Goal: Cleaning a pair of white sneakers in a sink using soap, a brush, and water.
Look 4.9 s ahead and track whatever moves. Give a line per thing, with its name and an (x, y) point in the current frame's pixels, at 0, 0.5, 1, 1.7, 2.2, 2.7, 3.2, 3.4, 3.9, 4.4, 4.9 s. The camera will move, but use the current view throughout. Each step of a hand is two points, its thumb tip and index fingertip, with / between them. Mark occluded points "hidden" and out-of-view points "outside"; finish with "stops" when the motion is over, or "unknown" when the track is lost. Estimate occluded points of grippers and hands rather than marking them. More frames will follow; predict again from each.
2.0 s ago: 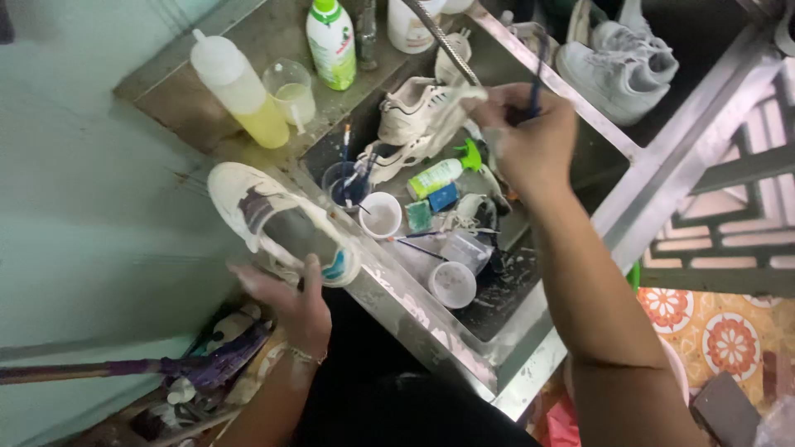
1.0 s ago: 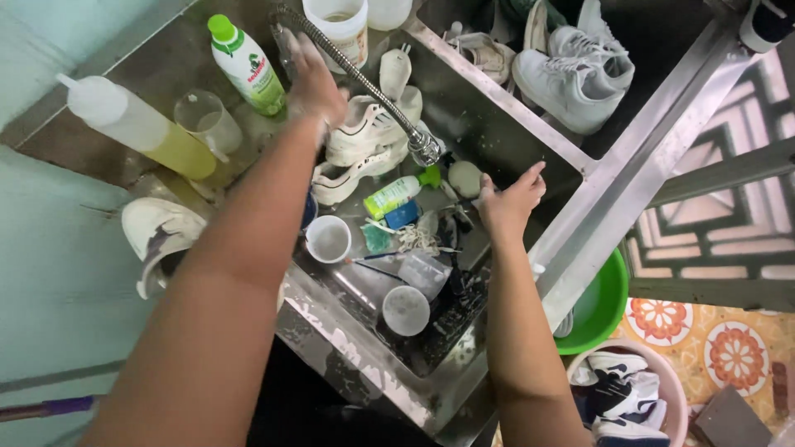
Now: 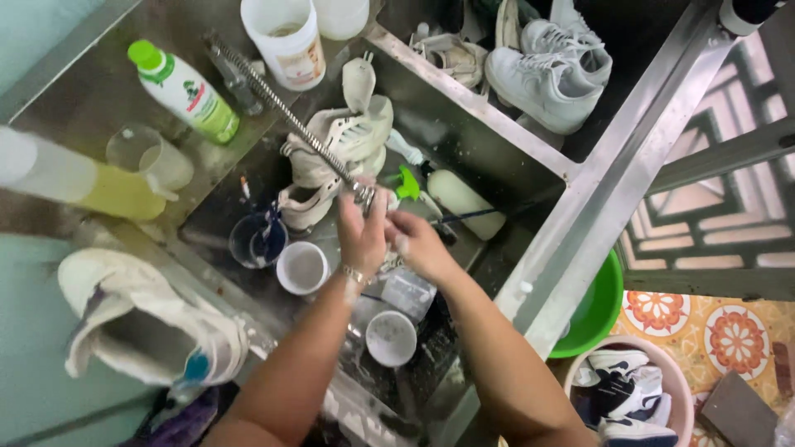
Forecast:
white sneaker with dark stripes: (342, 140) (342, 140) (342, 140) (331, 143) (381, 187) (394, 287) (397, 282) (401, 283) (401, 282) (403, 285) (395, 279)
left hand: (372, 192)/(366, 185) (389, 191)/(380, 184) (406, 202)/(392, 198) (358, 208)/(327, 197) (362, 215)/(335, 197) (378, 246)/(382, 223) (382, 268)/(394, 260) (380, 267)/(396, 276) (392, 269)/(372, 219) (405, 215)/(388, 212) (367, 240)/(380, 246)
right hand: (381, 220)/(378, 219) (396, 209)/(392, 206) (399, 200)/(396, 199) (285, 175)/(313, 151) (363, 287)/(364, 255) (388, 335)/(400, 321) (402, 315)/(427, 254) (403, 323)/(431, 259) (405, 323)/(433, 253) (411, 323)/(432, 253) (408, 305)/(415, 241)

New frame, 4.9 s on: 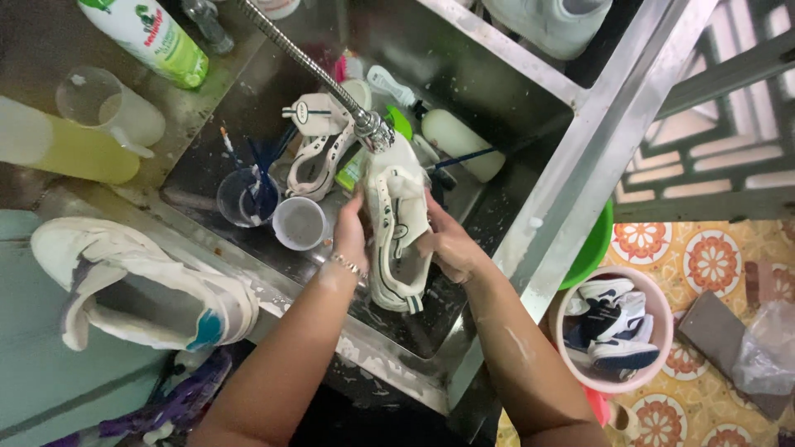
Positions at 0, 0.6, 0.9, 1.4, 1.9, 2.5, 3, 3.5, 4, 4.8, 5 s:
white sneaker with dark stripes: (399, 223) (317, 215) (323, 209) (323, 206) (301, 213) (301, 207) (299, 206) (291, 206) (299, 205) (283, 206) (288, 205)
blue paintbrush with orange bristles: (466, 156) (466, 156) (442, 163) (501, 136) outside outside (191, 169) (130, 193) outside (94, 179) (120, 183)
left hand: (368, 184)/(379, 191) (279, 209)/(307, 190) (288, 215)/(313, 219) (279, 212)/(298, 199) (244, 212)/(280, 188) (243, 212)/(281, 193) (241, 213)/(275, 196) (226, 213)/(266, 197) (245, 217)/(277, 193) (218, 208)/(261, 190) (224, 210)/(265, 193)
right hand: (415, 249)/(416, 184) (456, 134)/(471, 147) (456, 111)/(465, 124) (510, 114)/(513, 114) (65, 28)/(72, 17) (185, 34)/(194, 26) (319, 101)/(327, 99) (309, 111)/(316, 109) (37, 84)/(46, 77) (277, 95)/(288, 92) (293, 101)/(302, 100)

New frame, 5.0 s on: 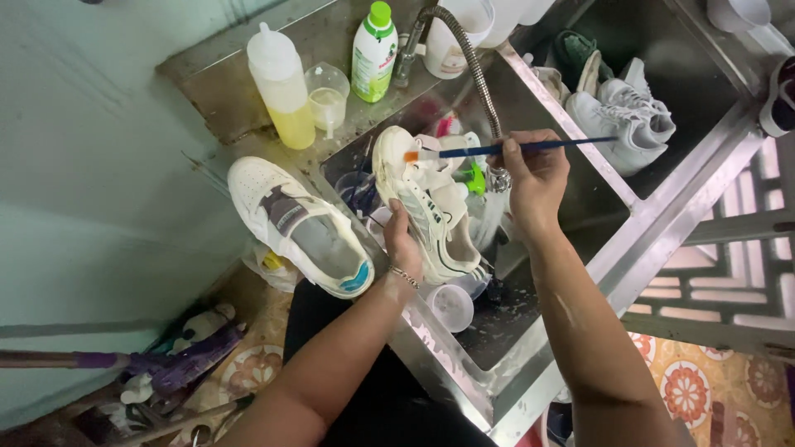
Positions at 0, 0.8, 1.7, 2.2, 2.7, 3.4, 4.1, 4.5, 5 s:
white sneaker with dark stripes: (426, 207) (415, 208) (522, 281) (501, 164) stops
white sneaker with dark stripes: (450, 149) (450, 149) (450, 149) (450, 149) (448, 161) (483, 311) (411, 293) (421, 279) (426, 272)
blue paintbrush with orange bristles: (507, 148) (538, 165) (648, 281) (628, 271) (625, 263) (557, 141) (343, 85) (370, 75) (488, 107)
left hand: (398, 193)/(420, 192) (389, 196)/(412, 189) (524, 245)/(532, 262) (488, 233)/(480, 232) (422, 178)/(415, 174) (462, 343)/(447, 291) (431, 371)/(443, 311) (415, 398)/(442, 328) (403, 377)/(433, 336)
right hand: (508, 137)/(515, 139) (545, 158)/(549, 162) (660, 288)/(664, 290) (641, 272)/(642, 275) (637, 264)/(639, 266) (593, 153)/(594, 153) (368, 69)/(370, 68) (352, 80)/(351, 78) (502, 102)/(508, 103)

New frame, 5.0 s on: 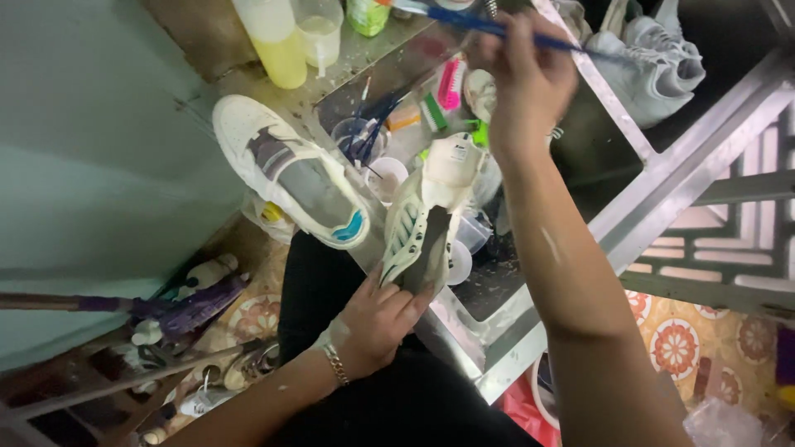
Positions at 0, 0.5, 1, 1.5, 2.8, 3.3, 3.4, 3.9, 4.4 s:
white sneaker with dark stripes: (425, 217) (450, 224) (477, 231) (464, 232) (444, 229) (423, 231) (421, 233) (421, 227) (437, 226)
blue paintbrush with orange bristles: (503, 31) (583, 208) (545, 201) (504, 223) (556, 244) (432, 34) outside (419, 2) (560, 209)
left hand: (400, 326)/(432, 287) (423, 333)/(439, 288) (424, 305)/(446, 303) (404, 308)/(428, 260) (428, 302)/(420, 254) (424, 316)/(421, 255) (417, 311)/(419, 255) (418, 308)/(420, 258) (418, 301)/(421, 250)
right hand: (520, 24)/(527, 26) (604, 214)/(601, 212) (538, 182)/(527, 181) (486, 188)/(491, 186) (539, 234)/(548, 239) (424, 33)/(432, 28) outside outside (574, 199)/(575, 205)

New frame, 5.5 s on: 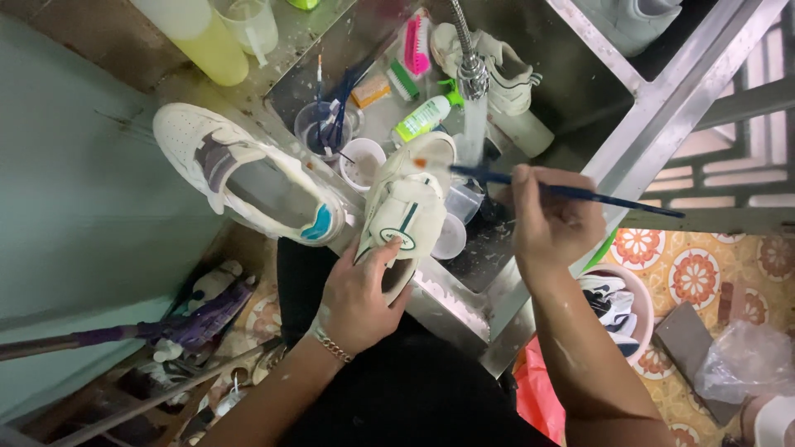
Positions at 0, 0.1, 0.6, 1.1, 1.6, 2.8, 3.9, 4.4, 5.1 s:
white sneaker with dark stripes: (407, 211) (408, 212) (408, 211) (394, 222) (401, 207) (427, 198) (461, 27) stops
blue paintbrush with orange bristles: (549, 189) (536, 189) (567, 180) outside (420, 12) (568, 155) hidden (575, 96) (575, 96)
left hand: (409, 285)/(398, 242) (411, 287)/(400, 244) (416, 283)/(402, 238) (412, 285)/(401, 239) (415, 279)/(399, 237) (412, 274)/(412, 206) (466, 91)/(468, 109) (466, 100)/(458, 95) (432, 109)/(440, 101)
right hand: (511, 166)/(531, 175) (494, 171)/(514, 180) (545, 163)/(558, 171) outside outside (567, 146)/(598, 131) (493, 129)/(486, 107) (462, 117)/(457, 109) (470, 113)/(473, 103)

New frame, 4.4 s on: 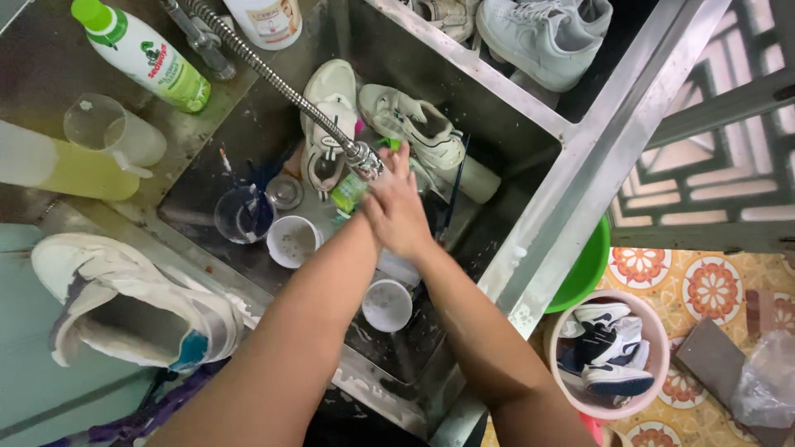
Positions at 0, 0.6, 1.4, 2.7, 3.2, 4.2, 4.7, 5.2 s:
bundle of white shoelaces: (404, 218) (404, 218) (404, 218) (413, 176) (428, 151) (399, 113) stops
left hand: (397, 158)/(391, 152) (371, 167)/(380, 157) (382, 178)/(378, 164) (386, 147)/(378, 152) (390, 171)/(395, 174) (406, 164)/(413, 164) (408, 152)/(382, 157) (370, 135)/(386, 142)
right hand: (358, 199)/(362, 185) (409, 168)/(414, 155) (424, 181)/(424, 170) (413, 148)/(408, 149) (442, 125)/(419, 124) (436, 133)/(438, 129) (400, 150)/(390, 160) (413, 129)/(401, 148)

